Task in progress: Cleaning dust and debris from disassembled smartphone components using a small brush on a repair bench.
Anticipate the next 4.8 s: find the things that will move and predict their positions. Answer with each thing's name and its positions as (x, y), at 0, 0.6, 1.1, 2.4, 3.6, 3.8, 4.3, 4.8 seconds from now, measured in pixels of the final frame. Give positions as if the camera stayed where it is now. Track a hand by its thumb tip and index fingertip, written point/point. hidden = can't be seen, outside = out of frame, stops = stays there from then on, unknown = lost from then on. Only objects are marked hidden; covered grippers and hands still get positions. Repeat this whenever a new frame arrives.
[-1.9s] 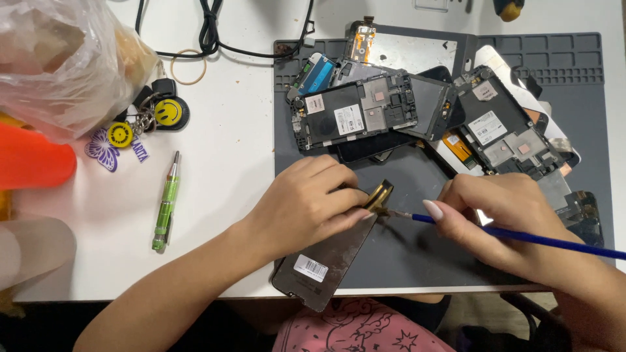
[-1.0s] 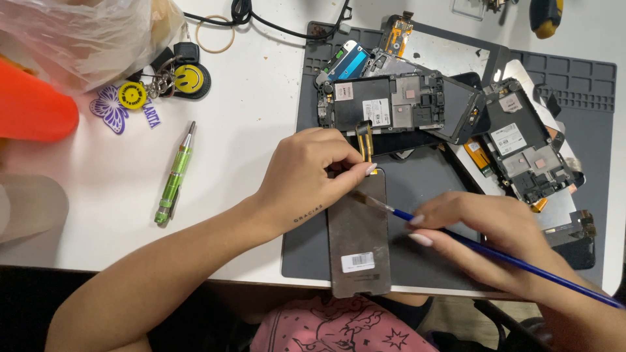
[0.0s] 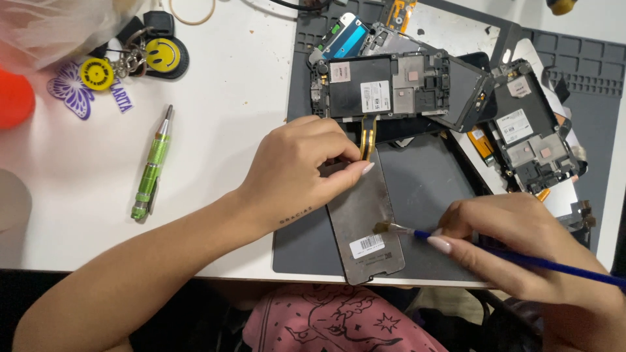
smartphone display panel: (362, 217) (365, 219) (379, 244) (396, 232) (373, 237) (369, 233) (370, 231) (363, 207)
small blue-handled brush: (509, 256) (552, 283) (622, 272) outside outside (596, 193) (582, 210) (576, 246)
left hand: (366, 162)/(354, 167) (358, 302)/(404, 215) (392, 274)/(403, 256) (389, 205)/(356, 231) (386, 206)/(346, 227) (382, 205)/(347, 228) (380, 201)/(334, 215) (371, 172)/(353, 203)
right hand: (436, 241)/(465, 258) (477, 276)/(502, 286) (547, 266)/(571, 281) (620, 281)/(583, 262) (528, 193)/(496, 187) (510, 213)/(484, 217) (500, 220)/(481, 222) (492, 246)/(476, 236)

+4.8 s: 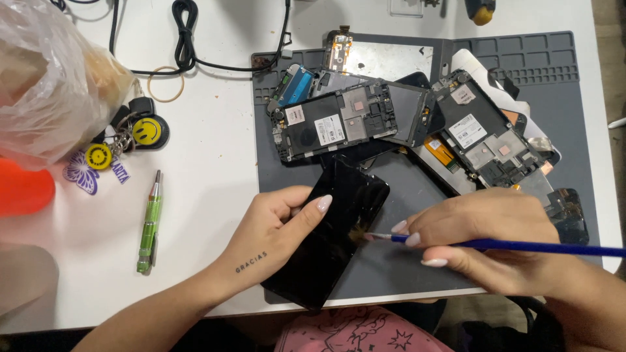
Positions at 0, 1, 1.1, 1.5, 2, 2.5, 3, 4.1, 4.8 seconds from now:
smartphone display panel: (326, 233) (324, 241) (325, 242) (326, 244) (328, 244) (332, 242) (331, 238) (319, 217) (323, 224)
small blue-handled brush: (499, 244) (488, 260) (480, 265) (479, 266) (475, 263) (478, 245) (491, 246) (497, 243) (459, 296)
left hand: (327, 200)/(318, 230) (334, 208)/(310, 242) (335, 209)/(309, 241) (340, 213)/(302, 237) (336, 211)/(303, 241) (329, 204)/(301, 235) (325, 199)/(302, 231) (302, 177)/(279, 213) (311, 185)/(286, 221)
right hand: (426, 255)/(417, 247) (413, 249)/(430, 248) (405, 251)/(423, 250) (398, 265)/(409, 262) (389, 255)/(402, 256) (397, 235)/(409, 239) (402, 238)/(420, 246) (425, 220)/(442, 228) (389, 289)/(410, 294)

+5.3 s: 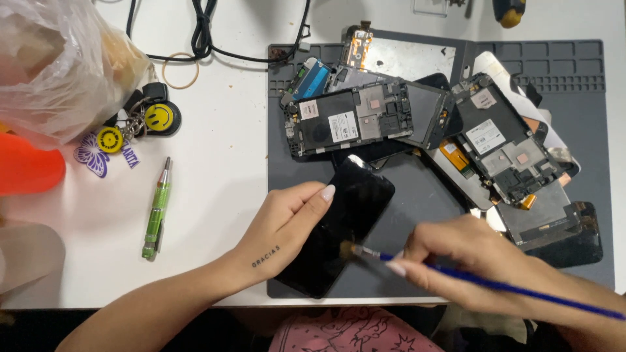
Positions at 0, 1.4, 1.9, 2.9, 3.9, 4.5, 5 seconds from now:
smartphone display panel: (335, 227) (339, 214) (338, 215) (336, 210) (336, 213) (352, 221) (257, 189)
small blue-handled brush: (479, 281) (426, 304) (448, 314) (455, 289) (460, 274) (531, 183) (548, 231)
left hand: (330, 190)/(302, 221) (328, 193)/(304, 220) (328, 194)/(299, 218) (325, 191)/(296, 215) (325, 192)/(294, 216) (331, 195)/(302, 222) (291, 176)/(315, 189)
right hand: (396, 273)/(414, 275) (356, 292)/(367, 287) (373, 309)/(391, 308) (384, 282)/(402, 282) (390, 275)/(399, 273) (489, 149)/(496, 174) (489, 202)/(501, 225)

